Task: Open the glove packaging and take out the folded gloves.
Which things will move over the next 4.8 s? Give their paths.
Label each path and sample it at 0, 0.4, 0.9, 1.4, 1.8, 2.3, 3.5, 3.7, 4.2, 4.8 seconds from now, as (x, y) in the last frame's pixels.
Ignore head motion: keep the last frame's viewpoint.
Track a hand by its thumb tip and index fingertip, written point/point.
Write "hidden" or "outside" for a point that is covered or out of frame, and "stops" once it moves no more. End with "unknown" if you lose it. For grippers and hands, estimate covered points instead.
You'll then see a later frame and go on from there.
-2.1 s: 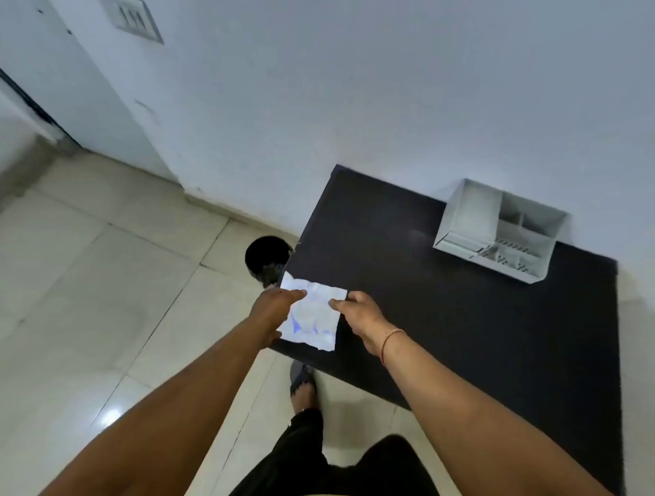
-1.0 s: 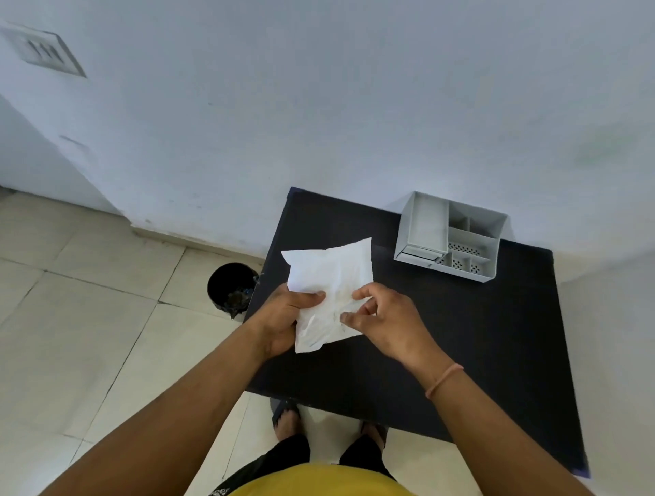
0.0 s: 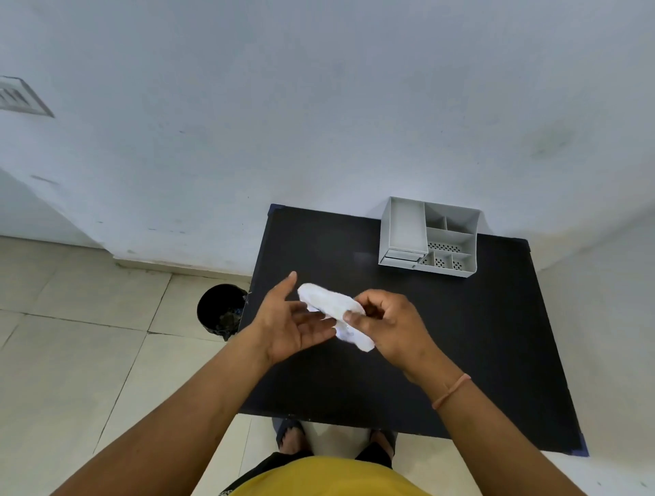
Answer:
white paper glove packet with blue print: (336, 313) (352, 341) (350, 337) (330, 336) (330, 344) (311, 344) (321, 363) (313, 346) (298, 339) (286, 337)
folded white gloves: hidden hidden hidden hidden hidden hidden hidden (378, 349) (419, 336) (448, 328)
left hand: (307, 278)/(318, 301) (375, 327)/(368, 314) (333, 307)/(353, 310) (340, 308)/(357, 311) (332, 310)/(338, 311) (296, 338)/(302, 326) (295, 348)/(296, 342) (282, 328)/(282, 331) (282, 325)/(266, 314) (415, 300)/(434, 313)
right hand: (347, 314)/(347, 310) (350, 333)/(349, 327) (371, 327)/(368, 321) (363, 329)/(351, 325) (334, 351)/(327, 332) (350, 345)/(342, 330) (355, 370)/(343, 372) (366, 360)/(361, 344) (445, 352)/(446, 332) (467, 352)/(457, 330)

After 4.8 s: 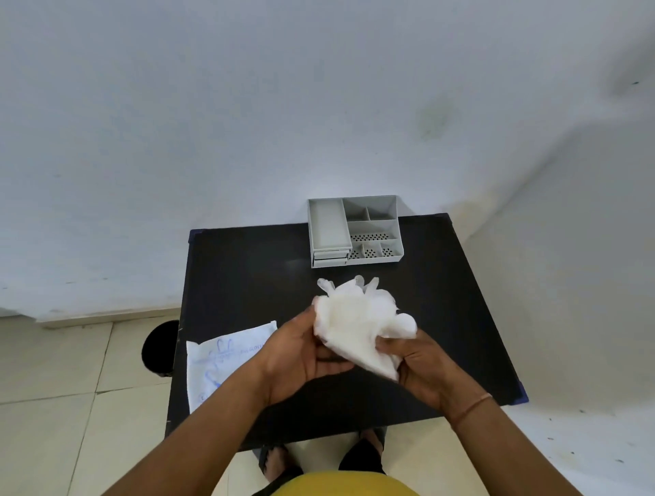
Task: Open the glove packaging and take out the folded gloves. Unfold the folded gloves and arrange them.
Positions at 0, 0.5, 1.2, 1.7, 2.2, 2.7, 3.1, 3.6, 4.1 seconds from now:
folded white gloves: (359, 325) (379, 327) (408, 317) (426, 312) (419, 325) (411, 327) (424, 322) (417, 316) (378, 299)
left hand: (322, 306)/(346, 313) (376, 340)/(360, 295) (408, 334)/(390, 297) (410, 302)/(375, 268) (416, 319)/(401, 299) (407, 321)/(389, 305) (413, 297)/(410, 293) (403, 315)/(399, 283) (350, 301)/(367, 281)
right hand: (377, 346)/(371, 323) (392, 333)/(381, 308) (420, 287)/(408, 269) (433, 309)/(416, 288) (446, 274)/(416, 284) (438, 288)/(416, 294) (437, 322)/(417, 306) (427, 316)/(413, 292) (403, 260)/(382, 260)

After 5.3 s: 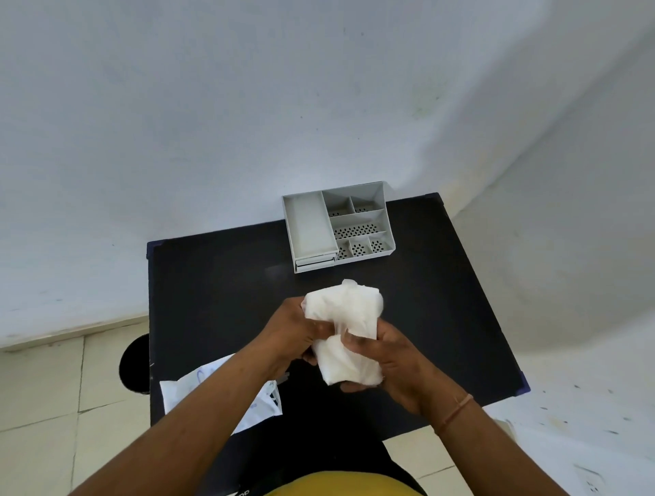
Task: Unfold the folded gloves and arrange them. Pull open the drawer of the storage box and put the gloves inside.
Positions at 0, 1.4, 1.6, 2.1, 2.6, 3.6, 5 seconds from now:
folded white gloves: (345, 329) (391, 318) (391, 321) (377, 321) (352, 314) (330, 295) (322, 284)
small grey plastic drawer: (316, 266) (317, 265) (320, 272) (322, 280) (327, 272) stops
left hand: (338, 327)/(340, 311) (311, 271)/(314, 274) (315, 286)/(317, 286) (319, 301)/(310, 305) (332, 299)/(339, 303) (317, 284)/(310, 290) (317, 289)/(313, 261)
right hand: (341, 331)/(339, 315) (391, 326)/(386, 313) (390, 330)/(385, 317) (377, 330)/(371, 316) (350, 314)/(348, 295) (340, 288)/(338, 270) (326, 290)/(319, 265)

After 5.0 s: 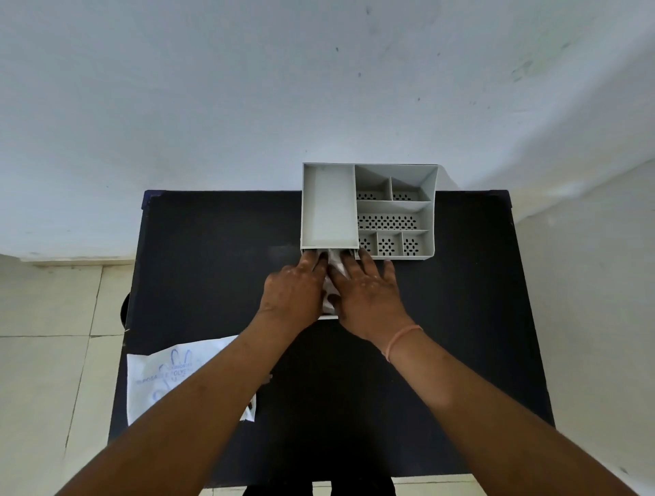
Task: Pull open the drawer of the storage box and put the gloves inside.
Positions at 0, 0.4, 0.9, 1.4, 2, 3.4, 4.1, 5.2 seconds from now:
folded white gloves: (330, 284) (332, 282) (330, 279) (329, 276) (329, 278) (328, 280) (321, 270) hidden
small grey plastic drawer: (330, 286) (330, 286) (330, 286) (330, 286) (330, 286) (329, 289) (328, 280) (330, 259)
left hand: (321, 289)/(324, 253) (317, 284)/(322, 254) (321, 327)/(325, 291) (308, 333)/(317, 314) (318, 328)/(311, 322) (322, 317)/(324, 311) (327, 313)/(320, 312) (301, 264)/(307, 257)
right hand: (332, 295)/(331, 260) (348, 282)/(345, 257) (345, 286)/(339, 266) (344, 317)/(336, 293) (353, 333)/(343, 312) (344, 318)/(345, 278) (328, 314)/(324, 267) (350, 288)/(337, 255)

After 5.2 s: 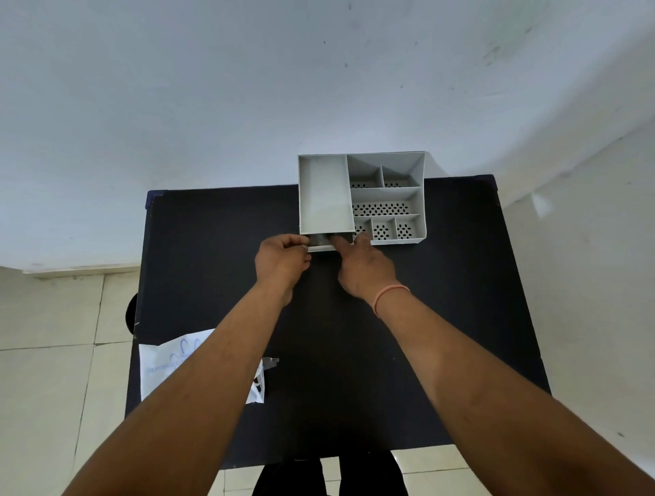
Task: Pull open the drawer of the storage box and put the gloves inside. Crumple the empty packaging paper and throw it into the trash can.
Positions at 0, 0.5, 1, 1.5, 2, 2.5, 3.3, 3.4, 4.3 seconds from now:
white paper glove packet with blue print: (184, 360) (184, 360) (184, 360) (133, 402) (29, 484) hidden hidden hidden outside
left hand: (301, 249)/(307, 242) (302, 248)/(305, 243) (294, 235)/(294, 235) (205, 345)/(188, 332) (199, 371)/(174, 348) (159, 375)/(153, 354) outside outside outside
right hand: (349, 269)/(335, 239) (353, 257)/(348, 236) (347, 257)/(351, 239) (252, 344)/(267, 329) (203, 359)/(193, 363) (229, 321)/(215, 325) outside outside outside

